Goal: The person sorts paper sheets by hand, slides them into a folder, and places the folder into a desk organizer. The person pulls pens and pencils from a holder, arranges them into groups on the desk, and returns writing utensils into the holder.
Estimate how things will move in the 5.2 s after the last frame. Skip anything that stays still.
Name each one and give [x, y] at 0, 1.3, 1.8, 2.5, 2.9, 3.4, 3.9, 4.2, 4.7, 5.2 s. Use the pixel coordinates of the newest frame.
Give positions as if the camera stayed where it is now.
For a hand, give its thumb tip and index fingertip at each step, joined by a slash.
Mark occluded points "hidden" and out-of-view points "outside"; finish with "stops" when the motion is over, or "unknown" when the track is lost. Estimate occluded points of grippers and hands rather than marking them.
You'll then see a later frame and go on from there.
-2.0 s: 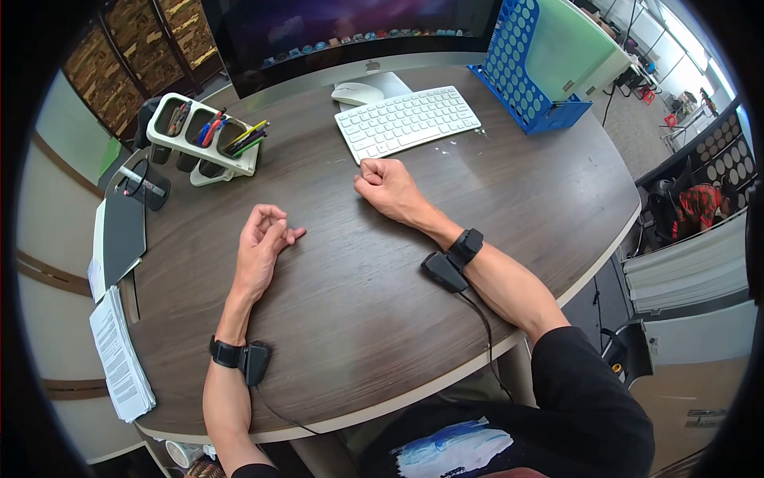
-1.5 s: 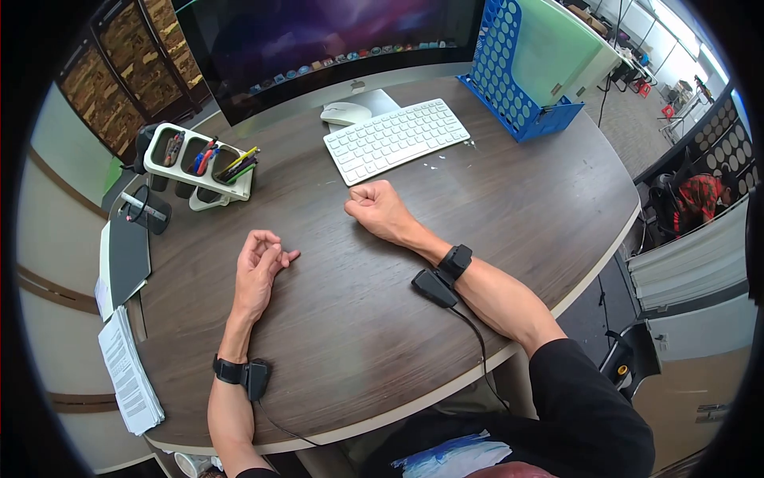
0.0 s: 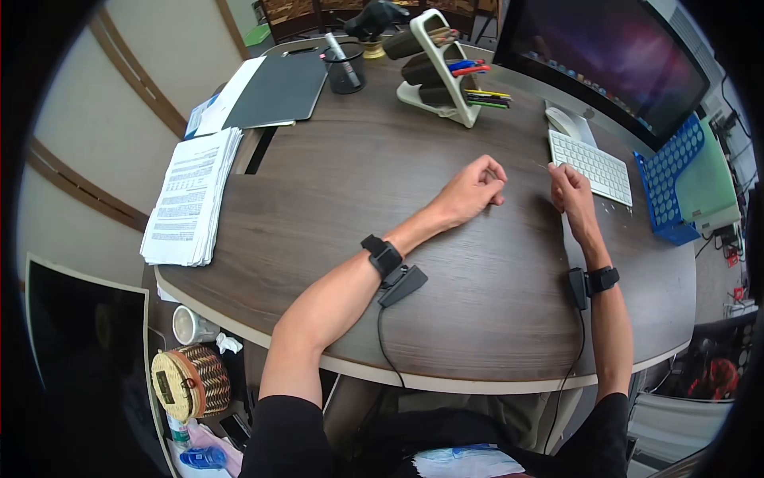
bunch of tan wooden pencils: [443, 36] [444, 33] [442, 33] [440, 32] [478, 27] [537, 199] [520, 220] stops
left hand: [501, 183]/[502, 179] [496, 184]/[497, 180] [496, 183]/[498, 180] [495, 182]/[496, 181] [497, 183]/[499, 182] [501, 162]/[493, 156] [510, 248]/[531, 206] [509, 238]/[524, 211] [505, 237]/[519, 210] [505, 236]/[518, 212]
right hand: [552, 165]/[559, 189] [436, 27]/[453, 23] [433, 22]/[452, 21] [437, 15]/[455, 23] outside/[510, 9] [560, 173]/[556, 185] [541, 187]/[543, 193] [539, 117]/[542, 118] [452, 45]/[479, 65] [450, 45]/[470, 62]

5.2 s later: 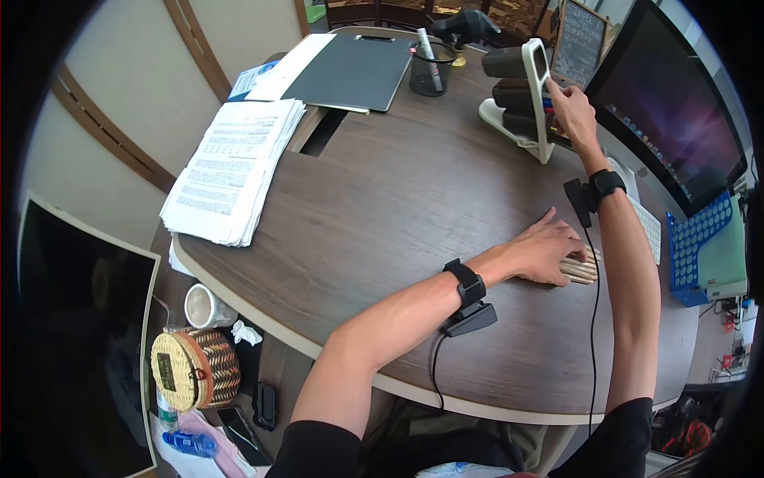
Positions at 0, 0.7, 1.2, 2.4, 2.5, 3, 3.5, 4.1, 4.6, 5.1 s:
bunch of red, blue and black pens: [550, 105] [601, 121] [600, 257] [579, 284] [579, 284] [580, 285] [580, 283] [580, 283] [575, 282] [573, 281]
bunch of yellow, green and black pencils: [561, 140] [561, 140] [561, 140] [561, 140] [561, 140] [564, 141] [598, 166] [590, 234] [594, 235] [601, 240]
left hand: [563, 281]/[578, 260] [563, 282]/[578, 261] [563, 282]/[578, 252] [560, 301]/[590, 263] [560, 301]/[590, 262] [561, 301]/[587, 262] [561, 301]/[588, 262] [561, 297]/[595, 253] [564, 299]/[593, 260] [567, 301]/[602, 247]
right hand: [550, 81]/[558, 100] [633, 117]/[628, 122] [630, 250]/[626, 258] [616, 247]/[615, 240] [621, 222]/[620, 213] [574, 122]/[571, 137] [626, 166]/[619, 179] [615, 239]/[609, 248] [609, 245]/[607, 242] [611, 254]/[605, 247]

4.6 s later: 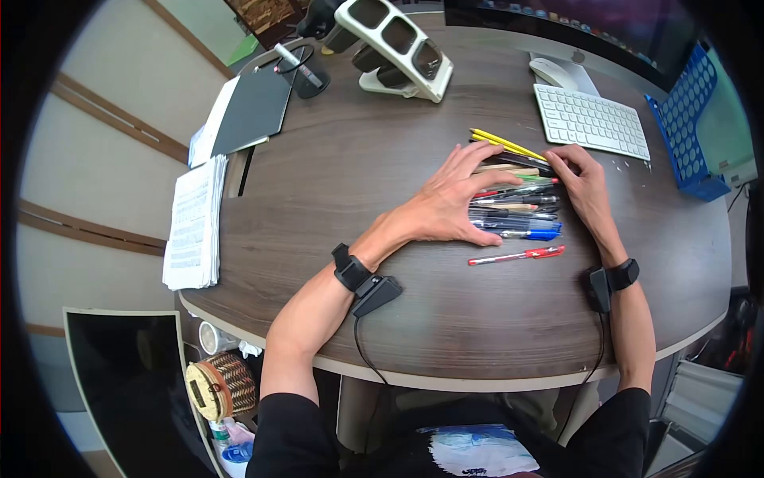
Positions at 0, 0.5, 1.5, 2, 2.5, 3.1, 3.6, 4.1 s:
bunch of tan wooden pencils: [506, 191] [522, 199] [531, 224] [521, 231] [511, 238] [521, 240] [507, 240] [494, 233]
bunch of red, blue and black pens: [516, 217] [525, 219] [540, 242] [536, 224] [535, 202] [545, 203] [538, 223] [536, 206]
bunch of yellow, green and black pencils: [511, 157] [522, 160] [552, 202] [544, 195] [548, 186] [547, 186] [546, 184] [539, 173]
left hand: [493, 245]/[517, 187] [500, 246]/[526, 166] [519, 270]/[546, 185] [508, 239]/[549, 185] [519, 222]/[540, 176] [538, 228]/[543, 177] [527, 254]/[539, 162] [516, 233]/[534, 160]
right hand: [549, 159]/[549, 156] [551, 170]/[544, 163] [562, 169]/[553, 167] [566, 170]/[554, 163] [568, 171]/[556, 166] [567, 167]/[557, 162] [566, 166]/[559, 161] [561, 161]/[557, 158]

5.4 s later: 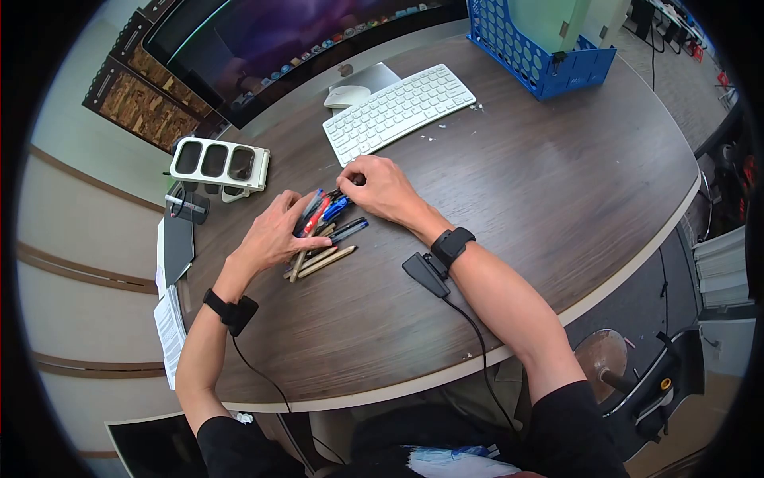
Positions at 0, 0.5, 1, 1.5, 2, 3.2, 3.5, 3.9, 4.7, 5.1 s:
bunch of tan wooden pencils: [315, 257] [320, 257] [332, 257] [332, 273] [333, 268] [333, 265] [332, 264] [334, 262] [334, 256] [316, 251]
bunch of red, blue and black pens: [325, 214] [329, 221] [335, 232] [338, 246] [336, 243] [329, 241] [327, 242] [329, 240] [334, 238] [335, 226]
bunch of yellow, green and black pencils: [331, 195] [332, 200] [330, 207] [328, 218] [314, 217] [311, 208] [306, 210] [312, 206] [321, 207] [323, 206]
left hand: [329, 245]/[314, 193] [324, 245]/[313, 198] [341, 270]/[322, 198] [339, 282]/[319, 218] [343, 281]/[315, 217] [334, 284]/[306, 214] [328, 282]/[301, 210] [328, 283]/[297, 215] [325, 269]/[323, 208] [324, 255]/[326, 205]

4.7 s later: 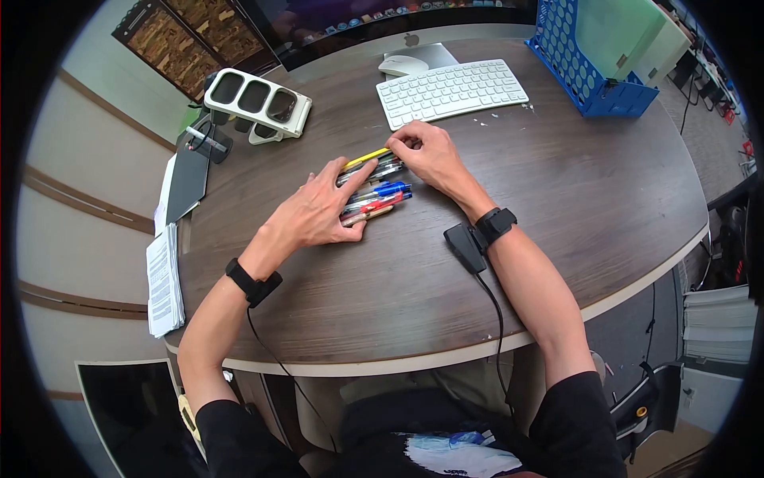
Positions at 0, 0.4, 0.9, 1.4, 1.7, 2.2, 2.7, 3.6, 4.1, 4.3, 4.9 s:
bunch of tan wooden pencils: [370, 214] [352, 205] [358, 197] [350, 216] [369, 198] [369, 191] [368, 190] [351, 202] [360, 202] [362, 198] [347, 202]
bunch of red, blue and black pens: [375, 195] [377, 184] [375, 170] [374, 177] [378, 188] [377, 182] [380, 176] [368, 163] [372, 171] [374, 181] [365, 183]
bunch of yellow, green and black pencils: [368, 161] [370, 161] [390, 150] [380, 155] [369, 162] [376, 155] stops
left hand: [358, 226]/[370, 162] [359, 211]/[372, 161] [365, 190]/[377, 150] [373, 205]/[366, 153] [374, 227]/[368, 156] [360, 214]/[363, 152] [355, 200]/[362, 150] [354, 173]/[347, 143] [342, 191]/[352, 148] [354, 208]/[355, 148] [340, 224]/[348, 157]

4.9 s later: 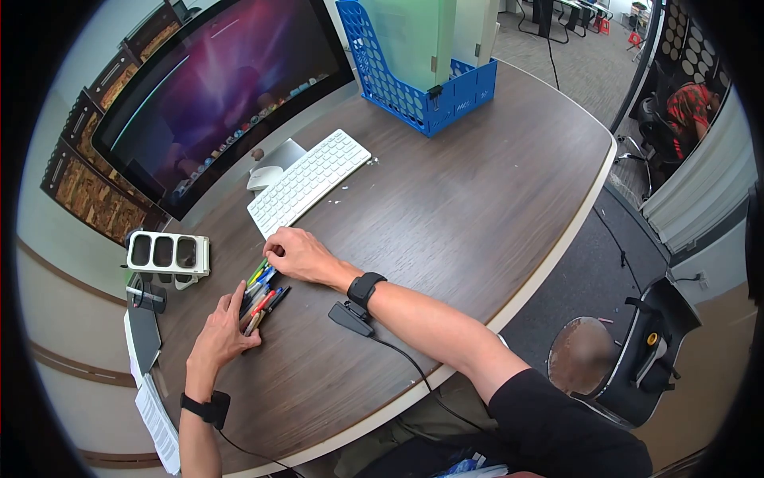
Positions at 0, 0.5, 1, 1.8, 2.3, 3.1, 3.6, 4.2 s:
bunch of tan wooden pencils: [254, 319] [256, 318] [238, 321] [255, 317] [252, 311] [272, 337] [268, 320] [267, 311]
bunch of red, blue and black pens: [261, 299] [263, 293] [257, 288] [258, 281] [258, 275] [257, 286] [259, 281] [257, 276]
bunch of yellow, green and black pencils: [258, 274] [256, 270] [251, 268] [247, 266] [236, 263] stops
left hand: [257, 338]/[241, 283] [257, 338]/[239, 284] [249, 315]/[236, 283] [242, 293]/[237, 277] [245, 288]/[235, 276] [276, 362]/[251, 295] [275, 348]/[244, 284] [274, 338]/[247, 274]

